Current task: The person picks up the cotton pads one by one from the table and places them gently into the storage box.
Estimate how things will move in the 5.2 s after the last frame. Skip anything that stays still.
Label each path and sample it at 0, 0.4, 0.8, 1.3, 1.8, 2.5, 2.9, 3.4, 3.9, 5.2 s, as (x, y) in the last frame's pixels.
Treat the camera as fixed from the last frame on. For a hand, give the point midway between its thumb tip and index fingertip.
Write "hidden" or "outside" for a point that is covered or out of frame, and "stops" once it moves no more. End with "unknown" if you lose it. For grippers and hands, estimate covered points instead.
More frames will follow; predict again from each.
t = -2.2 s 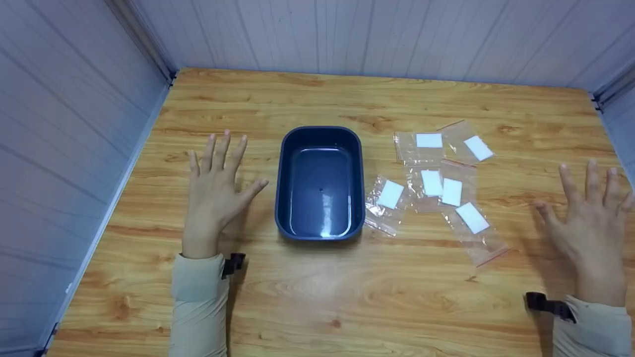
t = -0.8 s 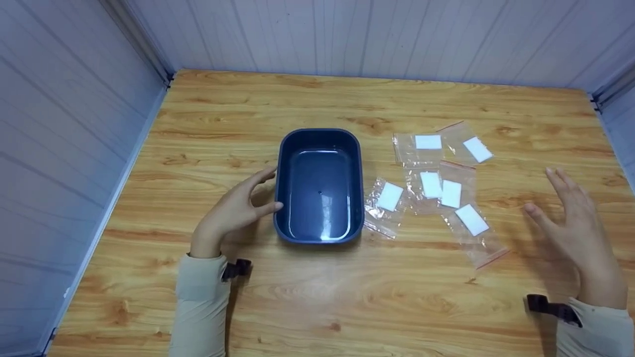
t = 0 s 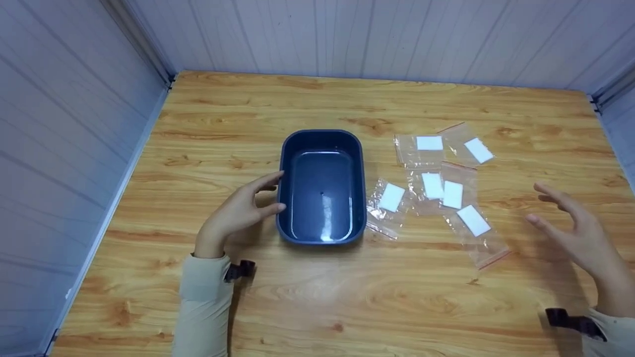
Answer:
cotton pad in clear zip bag: (477, 229) (477, 229) (477, 229) (477, 229) (475, 227) (475, 224) (476, 223) (479, 216) (473, 210) (437, 200)
right hand: (528, 198) (515, 210) (499, 224) (488, 240) (479, 243) (481, 238) (485, 233) (498, 222) (496, 214) (451, 197)

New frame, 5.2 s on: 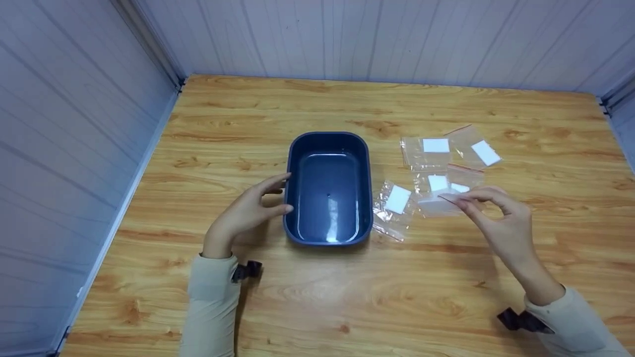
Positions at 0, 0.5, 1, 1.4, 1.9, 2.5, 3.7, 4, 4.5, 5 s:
cotton pad in clear zip bag: (443, 202) (420, 197) (406, 192) (386, 188) (367, 180) (347, 171) (336, 170) (339, 176) (327, 199) (327, 199)
right hand: (457, 199) (438, 195) (421, 191) (404, 184) (382, 178) (361, 169) (344, 164) (342, 164) (350, 162) (365, 166)

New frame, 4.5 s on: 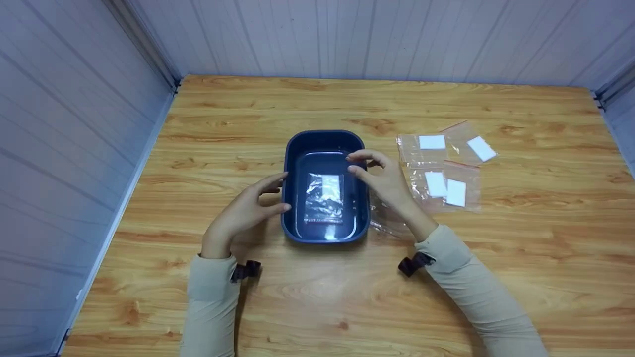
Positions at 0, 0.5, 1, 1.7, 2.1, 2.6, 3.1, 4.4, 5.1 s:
cotton pad in clear zip bag: (387, 218) (387, 218) (387, 218) (387, 218) (387, 218) (387, 218) (387, 218) (390, 200) (390, 199)
right hand: (347, 160) (362, 164) (382, 167) (393, 185) (396, 194) (395, 208) stops

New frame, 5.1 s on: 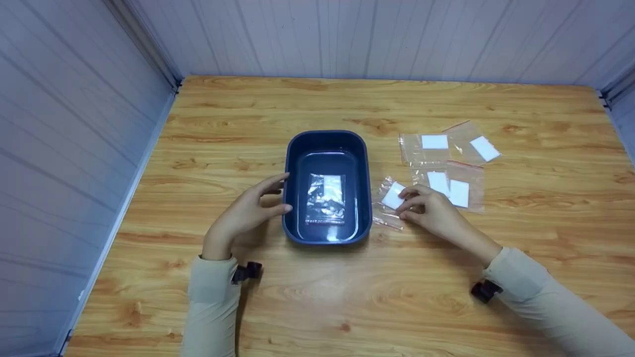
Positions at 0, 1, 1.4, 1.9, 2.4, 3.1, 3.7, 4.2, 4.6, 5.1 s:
cotton pad in clear zip bag: (391, 202) (402, 196) (406, 197) (408, 189) (397, 186) (370, 195) (349, 207) (342, 212) (334, 214) (330, 216)
right hand: (395, 212) (412, 190) (417, 187) (420, 180) (413, 176) (383, 182) (362, 191) (350, 195) (342, 197) (335, 199)

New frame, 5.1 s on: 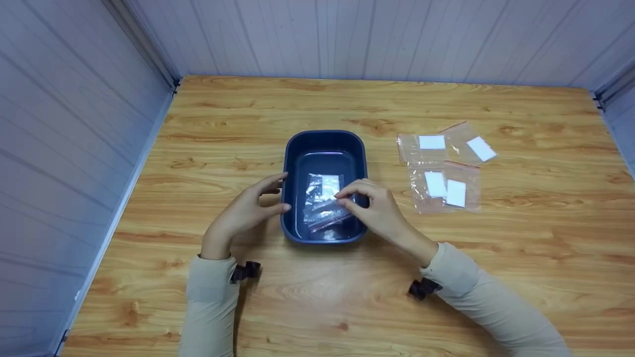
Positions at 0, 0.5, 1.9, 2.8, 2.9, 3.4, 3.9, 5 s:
right hand: (334, 198) (332, 199) (367, 195) (400, 190) (403, 191) (418, 192) (434, 190) (459, 189)

